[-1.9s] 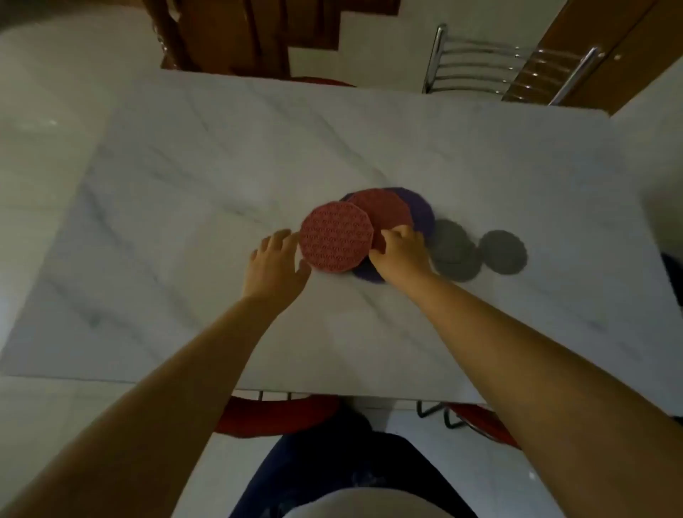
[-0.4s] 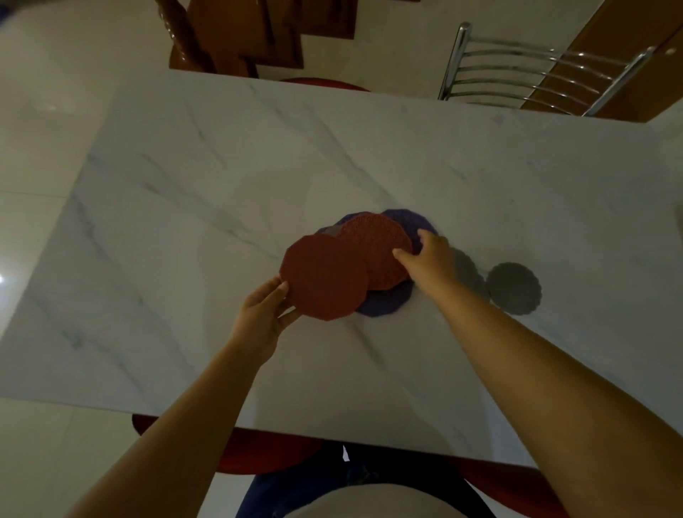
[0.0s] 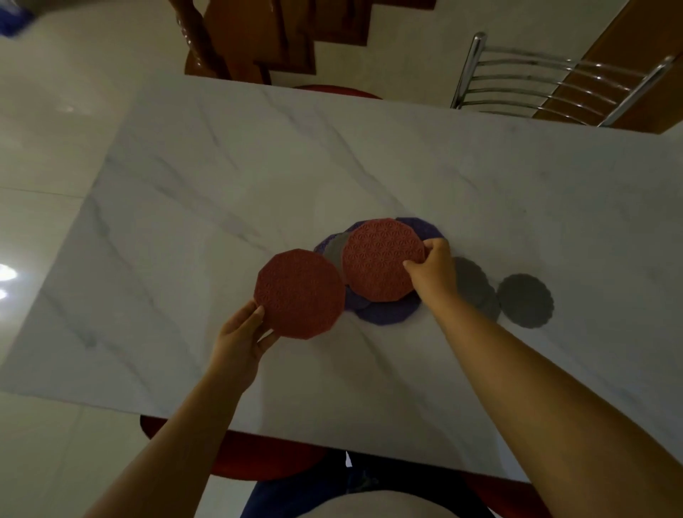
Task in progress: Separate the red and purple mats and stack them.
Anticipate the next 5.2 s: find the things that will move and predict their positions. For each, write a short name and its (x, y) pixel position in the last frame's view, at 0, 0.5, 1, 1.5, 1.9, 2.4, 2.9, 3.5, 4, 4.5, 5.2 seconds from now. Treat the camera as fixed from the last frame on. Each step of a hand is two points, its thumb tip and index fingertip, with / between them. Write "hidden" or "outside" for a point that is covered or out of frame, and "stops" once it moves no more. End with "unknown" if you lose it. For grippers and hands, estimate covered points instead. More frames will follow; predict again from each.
red polygonal mat: (300, 294) (320, 286) (346, 289) hidden hidden hidden hidden hidden hidden hidden hidden
red polygonal mat: (383, 260) (366, 256) (357, 286) (334, 306) (305, 306) (308, 306) (336, 290) (337, 290) (332, 282) (338, 278) (359, 293)
purple polygonal mat: (413, 249) (413, 249) (413, 249) (413, 249) (413, 249) (413, 249) (413, 249) (413, 249) (405, 254) (385, 254) (363, 285)
gray scalloped coaster: (345, 254) (345, 254) (345, 254) (345, 254) (345, 254) (360, 258) (502, 304) stops
left hand: (263, 309)/(272, 297) (285, 296)/(294, 288) (307, 298)/(320, 288) (296, 321)/(306, 309) (267, 328)/(276, 312) (269, 326)/(280, 311) (300, 306)/(311, 292) (300, 308)/(311, 294) (297, 300)/(309, 286) (304, 294)/(313, 278) (307, 294)/(327, 282)
right hand: (406, 259)/(419, 247) (407, 249)/(401, 237) (394, 282)/(399, 271) (368, 293)/(373, 282) (360, 247)/(375, 221) (378, 253)/(385, 245) (513, 305)/(534, 293) (412, 250)/(443, 231) (427, 230)/(440, 223) (426, 236)/(429, 230) (394, 267)/(404, 257)

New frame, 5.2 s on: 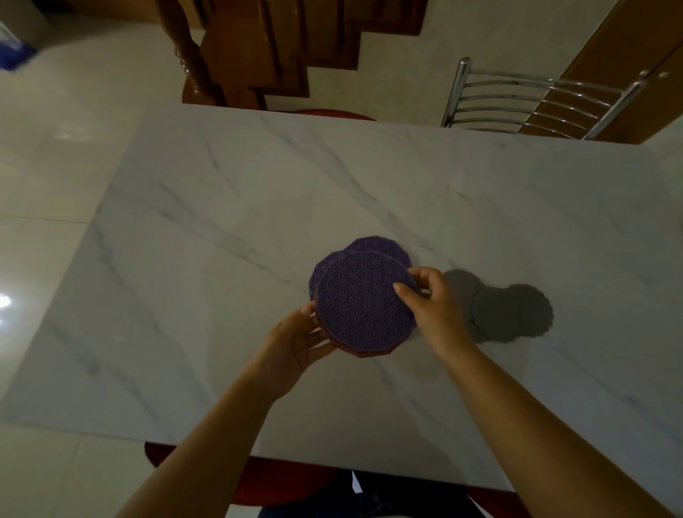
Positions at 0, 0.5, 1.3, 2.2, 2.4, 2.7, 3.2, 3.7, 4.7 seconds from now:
red polygonal mat: (363, 309) (308, 328) (279, 323) (366, 324) (359, 325) (349, 326) (320, 316) (314, 318) (372, 320)
purple polygonal mat: (366, 301) (308, 321) (279, 317) (364, 318) (358, 320) hidden hidden hidden hidden
purple polygonal mat: (346, 287) (353, 287) (362, 283) (369, 308) (362, 311) (348, 316) (319, 310) (313, 314) (366, 310)
left hand: (312, 312)/(330, 299) (266, 348)/(271, 330) (241, 349)/(244, 331) (320, 335)/(328, 316) (312, 335)/(323, 319) (305, 339)/(315, 323) (282, 335)/(290, 317) (279, 339)/(285, 321) (330, 335)/(342, 317)
right hand: (396, 282)/(405, 272) (383, 296)/(385, 295) (378, 272)/(377, 255) (407, 306)/(412, 284) (398, 314)/(409, 285) (381, 319)/(394, 287) (397, 297)/(417, 274) (411, 290)/(422, 283) (415, 310)/(420, 297)

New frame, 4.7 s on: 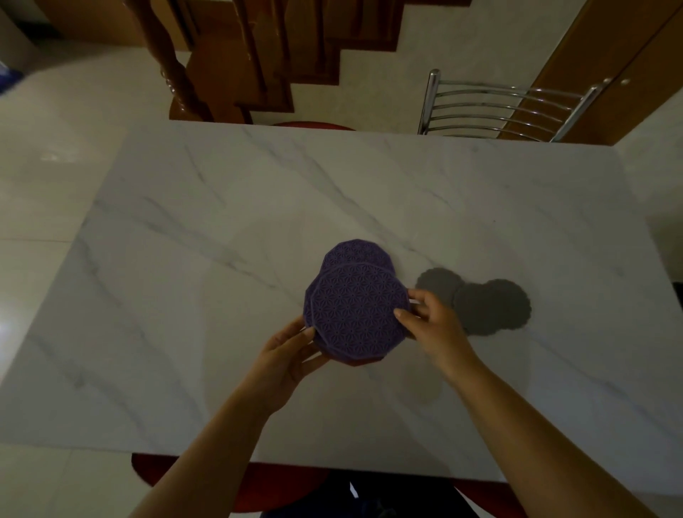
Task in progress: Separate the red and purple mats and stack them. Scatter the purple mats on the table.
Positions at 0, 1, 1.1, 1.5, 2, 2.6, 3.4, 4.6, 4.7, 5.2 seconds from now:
purple polygonal mat: (361, 310) (314, 317) (306, 318) (293, 322) (299, 326) (321, 323) hidden hidden hidden hidden
purple polygonal mat: (357, 272) (357, 272) (353, 273) (353, 275) (372, 270) (341, 314) (329, 320) (319, 322) (325, 323) (353, 338)
gray scalloped coaster: hidden hidden hidden hidden hidden (367, 270) (367, 270) (442, 291) (450, 298) (446, 298)
left hand: (313, 334)/(324, 316) (277, 339)/(285, 325) (269, 341)/(277, 327) (254, 345)/(264, 330) (260, 348)/(270, 333) (282, 342)/(294, 327) (284, 335)/(301, 322) (277, 340)/(288, 326) (281, 340)/(294, 325) (307, 347)/(322, 333)
right hand: (394, 306)/(399, 292) (360, 279)/(392, 259) (359, 283)/(394, 261) (373, 278)/(391, 261) (399, 271)/(411, 262) (382, 303)/(382, 296) (361, 318)/(365, 288) (454, 290)/(462, 286) (465, 301)/(473, 300) (423, 327)/(422, 312)

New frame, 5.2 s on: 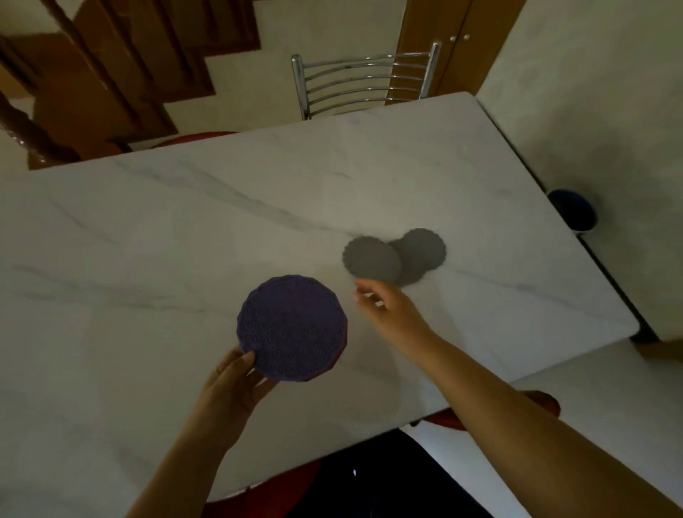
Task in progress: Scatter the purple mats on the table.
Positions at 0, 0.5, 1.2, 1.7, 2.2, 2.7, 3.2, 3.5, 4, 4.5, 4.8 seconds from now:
red polygonal mat: hidden hidden hidden (483, 279) (479, 245) (489, 245) hidden hidden hidden hidden (372, 332)
purple polygonal mat: hidden hidden hidden hidden hidden hidden hidden hidden hidden (404, 323) (365, 331)
purple polygonal mat: hidden hidden (497, 311) (458, 281) (456, 251) (465, 252) (505, 266) (501, 293) (474, 313) (435, 311) (479, 287)
purple polygonal mat: (291, 328) (413, 311) (574, 287) (553, 192) (498, 191) stops
left hand: (250, 356)/(261, 336) (377, 338)/(379, 319) (498, 343)/(495, 326) (461, 304)/(451, 284) (465, 267)/(453, 251) (475, 269)/(465, 252) (500, 297)/(494, 277) (501, 330)/(488, 313) (461, 346)/(450, 328) (367, 347)/(375, 335) (329, 362)/(341, 350)
right hand: (353, 294)/(351, 281) (461, 309)/(461, 274) (623, 269)/(619, 271) (587, 194)/(575, 193) (524, 186)/(521, 189) (546, 187)/(538, 182) (572, 234)/(542, 202) (567, 266)/(546, 219) (526, 284)/(529, 269) (478, 293)/(490, 285) (525, 280)/(518, 259)

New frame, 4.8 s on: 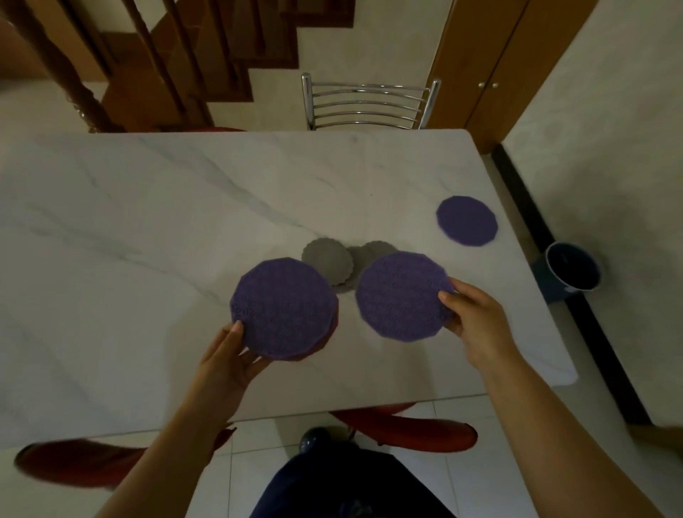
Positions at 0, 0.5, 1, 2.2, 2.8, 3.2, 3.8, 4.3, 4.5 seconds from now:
red polygonal mat: (289, 312) (277, 351) (277, 363) hidden hidden outside outside stops
purple polygonal mat: hidden hidden hidden hidden (7, 373) outside outside outside outside
purple polygonal mat: (283, 309) (269, 348) (269, 358) (116, 392) (74, 352) (146, 333) (146, 344) (138, 343) (140, 343)
purple polygonal mat: (404, 296) (404, 324) stops
left hand: (241, 327)/(256, 320) (226, 371)/(241, 365) (226, 386)/(242, 381) (28, 419)/(61, 405) outside outside outside outside outside
right hand: (440, 294)/(440, 275) (431, 327)/(431, 315) (434, 327)/(432, 310) (133, 386)/(147, 375) (92, 345)/(102, 333) (158, 334)/(170, 325) (159, 346)/(179, 339) (158, 357)/(168, 350) (155, 336)/(167, 323)

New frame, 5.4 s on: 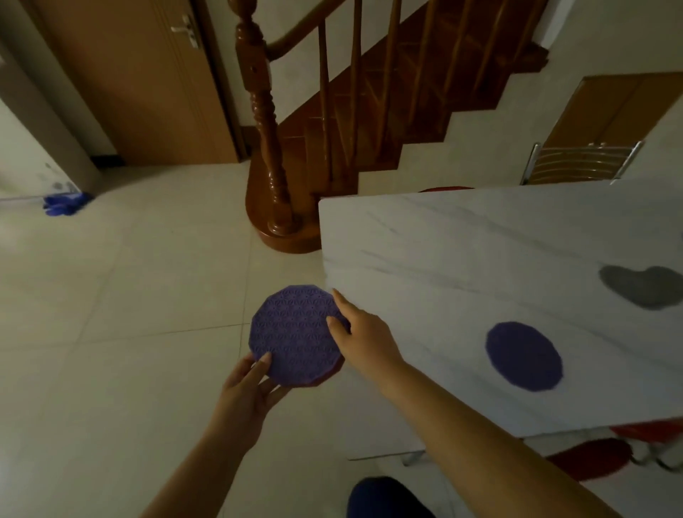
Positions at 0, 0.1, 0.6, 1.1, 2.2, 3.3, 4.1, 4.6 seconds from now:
red polygonal mat: (301, 339) (283, 326) (292, 241) hidden (363, 208) (364, 216) (360, 158) (381, 136)
purple polygonal mat: (298, 335) (281, 324) (295, 242) (343, 231) (375, 266) (382, 276) stops
left hand: (269, 357)/(275, 345) (251, 344)/(258, 333) (267, 243)/(274, 242) (321, 215)/(328, 220) (353, 191)/(359, 197) (353, 199)/(360, 206) (355, 150)/(360, 156) (377, 124)/(384, 133)
right hand: (327, 314)/(334, 283) (308, 298)/(314, 272) (312, 226)/(328, 215) (358, 221)/(367, 225) (370, 275)/(375, 277) (372, 290)/(385, 308) (371, 157)/(379, 156) (386, 138)/(390, 141)

